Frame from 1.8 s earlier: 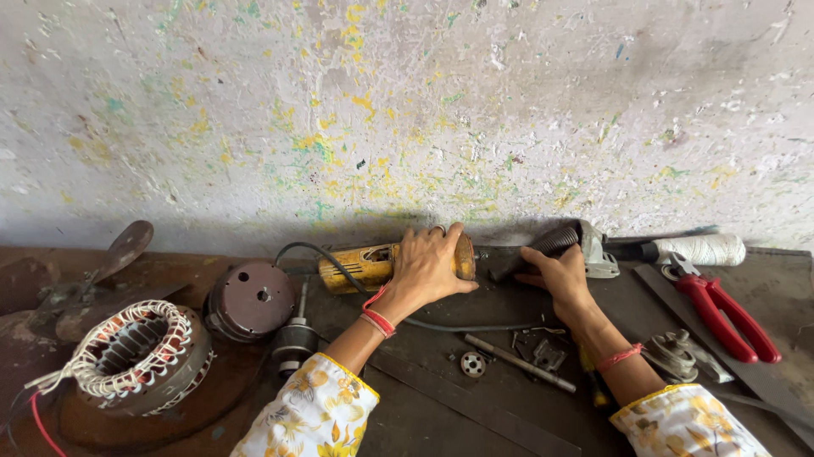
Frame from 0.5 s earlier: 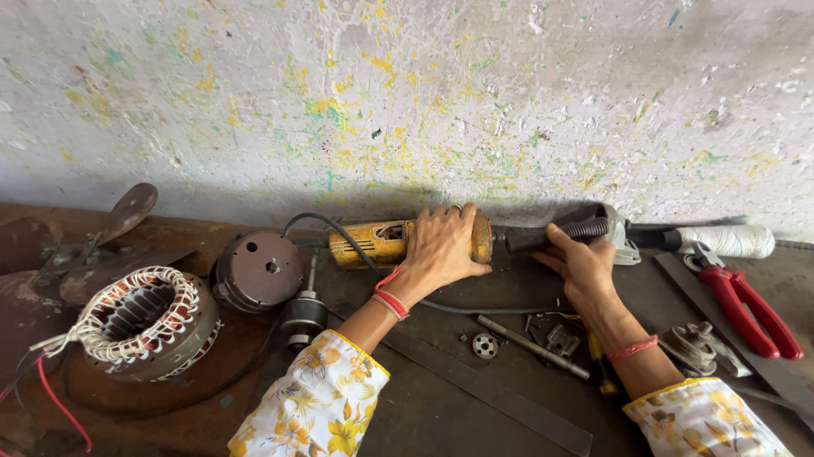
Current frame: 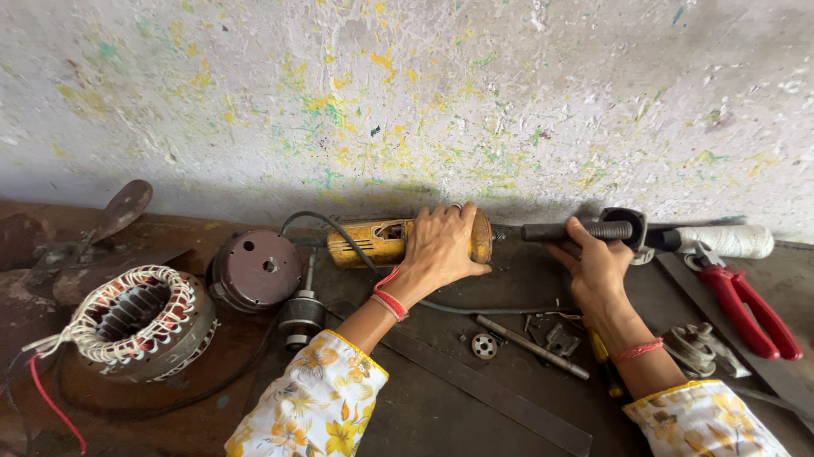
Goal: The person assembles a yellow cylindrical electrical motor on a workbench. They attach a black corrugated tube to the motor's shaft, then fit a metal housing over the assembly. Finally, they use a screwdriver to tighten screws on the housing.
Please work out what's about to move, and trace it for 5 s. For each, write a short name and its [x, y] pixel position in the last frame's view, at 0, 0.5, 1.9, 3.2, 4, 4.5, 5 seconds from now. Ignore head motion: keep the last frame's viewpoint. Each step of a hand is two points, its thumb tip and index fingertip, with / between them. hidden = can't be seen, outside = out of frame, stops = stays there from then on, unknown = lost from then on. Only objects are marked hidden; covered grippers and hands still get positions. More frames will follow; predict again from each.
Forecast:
yellow angle grinder motor body: [407, 241] [407, 241] [403, 240] [399, 239] stops
thick dark threaded rod: [576, 231] [594, 235] [583, 236] [618, 241] [632, 235] [527, 242] [562, 245]
left hand: [485, 272]/[468, 207] [485, 273]/[468, 205] [483, 281]/[465, 207] [466, 271]/[477, 208] [463, 271]/[472, 208] stops
right hand: [575, 220]/[577, 223] [598, 222]/[601, 226] [587, 225]/[583, 225] [605, 230]/[597, 229] [621, 215]/[636, 222] [535, 226]/[550, 229] [551, 229]/[554, 237]

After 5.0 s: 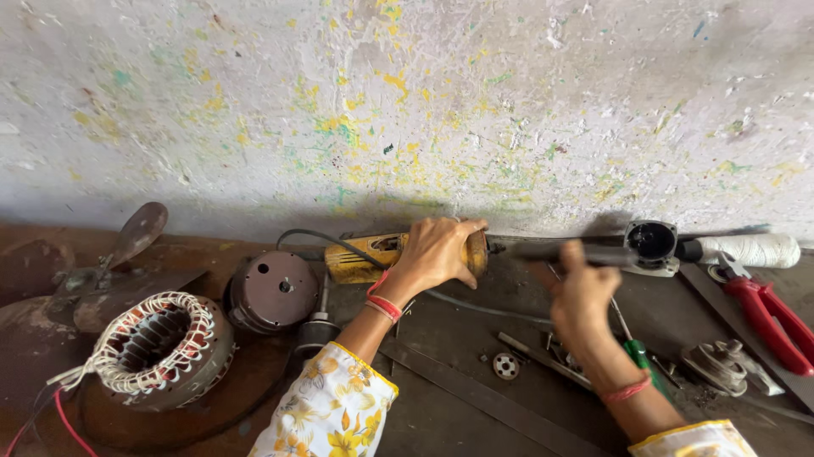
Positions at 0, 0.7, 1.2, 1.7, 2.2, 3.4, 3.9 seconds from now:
yellow angle grinder motor body: [404, 255] [400, 253] [423, 249] [426, 247] [424, 249] [416, 250] [419, 253]
thick dark threaded rod: [575, 254] [570, 261] [580, 260] [588, 244] [598, 238] [621, 236] [664, 243]
left hand: [472, 283]/[481, 220] [482, 282]/[464, 215] [503, 282]/[489, 210] [515, 288]/[504, 206] [510, 291]/[493, 193] [502, 291]/[488, 195] [502, 292]/[488, 192]
right hand: [564, 238]/[566, 246] [562, 253]/[572, 251] [574, 249]/[586, 250] [587, 237]/[599, 234] [589, 229]/[611, 223] [611, 233]/[634, 230] [643, 227]/[669, 226]

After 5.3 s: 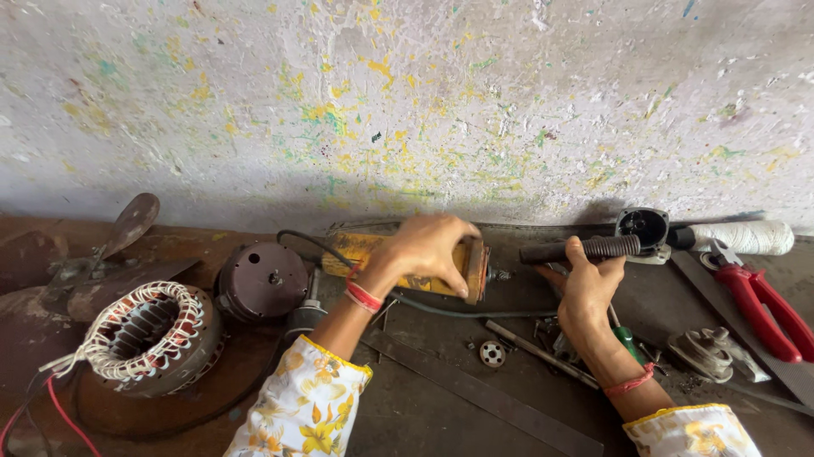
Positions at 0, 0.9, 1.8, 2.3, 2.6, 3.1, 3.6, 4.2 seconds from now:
yellow angle grinder motor body: [402, 259] [406, 245] [408, 245] [400, 247] [403, 246] [399, 244] stops
thick dark threaded rod: [580, 250] [551, 255] [593, 243] [542, 249] [632, 238] [598, 241] [533, 246] [552, 245]
left hand: [459, 304]/[477, 235] [477, 279]/[484, 218] [483, 284]/[488, 186] [480, 284]/[485, 184] [480, 286]/[481, 183] [476, 284]/[477, 181] stops
right hand: [570, 241]/[590, 236] [547, 248]/[561, 240] [588, 222]/[626, 214] [535, 241]/[570, 228] [609, 226]/[640, 228] [571, 229]/[613, 225] [539, 234]/[572, 229] [541, 242]/[564, 233]

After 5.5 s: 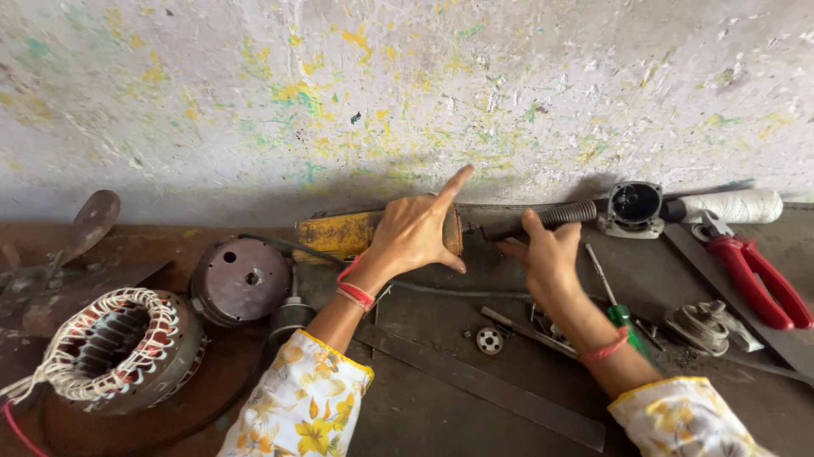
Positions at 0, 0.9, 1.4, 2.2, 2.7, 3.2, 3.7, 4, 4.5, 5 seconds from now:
thick dark threaded rod: [539, 220] [542, 274] stops
grey metal gear housing: [633, 209] [633, 209] [632, 213] [619, 229] [618, 246] [505, 218] [499, 219] [501, 218] [502, 214] [494, 219]
left hand: [467, 272]/[471, 162] [462, 269]/[447, 169] [455, 269]/[449, 165] [455, 271]/[442, 174] [457, 271]/[434, 184] [457, 266]/[435, 192] [455, 265]/[435, 194] [454, 269]/[425, 186] [457, 262]/[432, 191] [459, 264]/[438, 185]
right hand: [538, 212]/[559, 206] [575, 201]/[582, 188] [654, 186]/[671, 180] [650, 230]/[629, 193] [612, 265]/[623, 213] [513, 244]/[515, 187] [506, 239]/[502, 186] [500, 242]/[511, 176] [502, 235]/[510, 192] [495, 243]/[503, 195]

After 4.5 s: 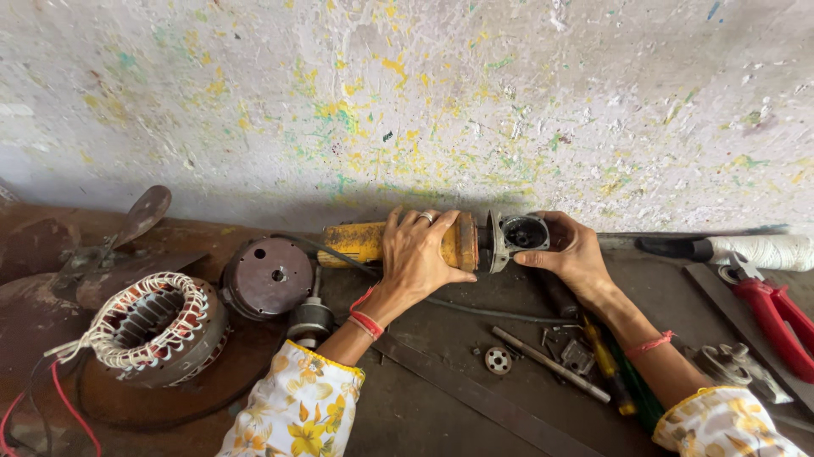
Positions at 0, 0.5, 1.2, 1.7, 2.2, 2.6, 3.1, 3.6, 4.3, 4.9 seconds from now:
thick dark threaded rod: [557, 289] [557, 289] [557, 289] [557, 289] [557, 289] [557, 289] [557, 289] [557, 289] [557, 289] [537, 276]
left hand: [472, 281]/[453, 211] [474, 283]/[459, 205] [471, 284]/[456, 209] [467, 287]/[457, 216] [469, 291]/[461, 219] [470, 290]/[463, 221] [473, 289]/[466, 218] [492, 298]/[466, 211] [471, 294]/[466, 210] [491, 297]/[481, 203]
right hand: [518, 259]/[530, 218] [511, 266]/[522, 220] [508, 267]/[526, 221] [510, 263]/[522, 227] [507, 269]/[521, 232] [508, 274]/[526, 230] [509, 269]/[528, 232] [504, 274]/[526, 232] [550, 250]/[550, 238] [545, 275]/[556, 232]

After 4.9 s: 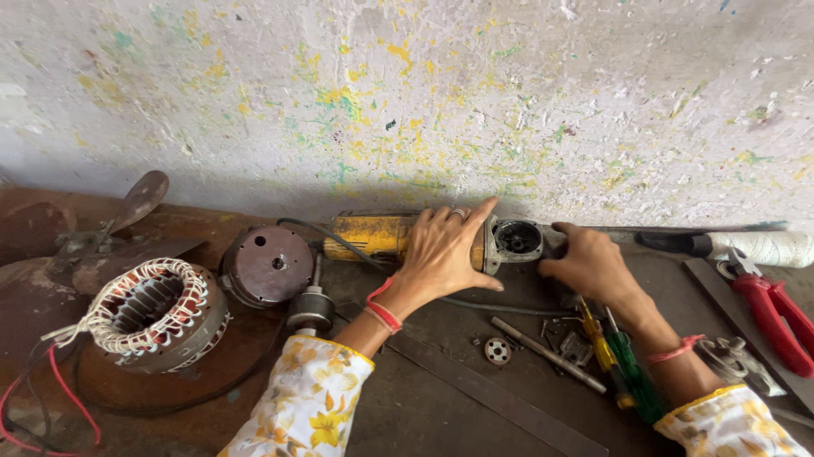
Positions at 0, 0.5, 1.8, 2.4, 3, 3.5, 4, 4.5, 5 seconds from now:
thick dark threaded rod: [557, 269] [586, 250] [597, 255] [611, 253] [644, 259] [614, 238] [608, 282] [620, 280] [620, 280]
left hand: [496, 290]/[488, 195] [499, 277]/[491, 209] [496, 275]/[487, 205] [494, 277]/[487, 206] [491, 278]/[484, 208] [494, 277]/[485, 207] [502, 268]/[484, 206] [502, 266]/[486, 206] [482, 236]/[479, 202]
right hand: [550, 268]/[561, 226] [590, 245]/[587, 231] [595, 255]/[619, 233] [605, 258]/[632, 234] [617, 253]/[680, 236] [595, 257]/[631, 203] [606, 282]/[627, 271] [519, 318]/[522, 299] [527, 305]/[537, 292]

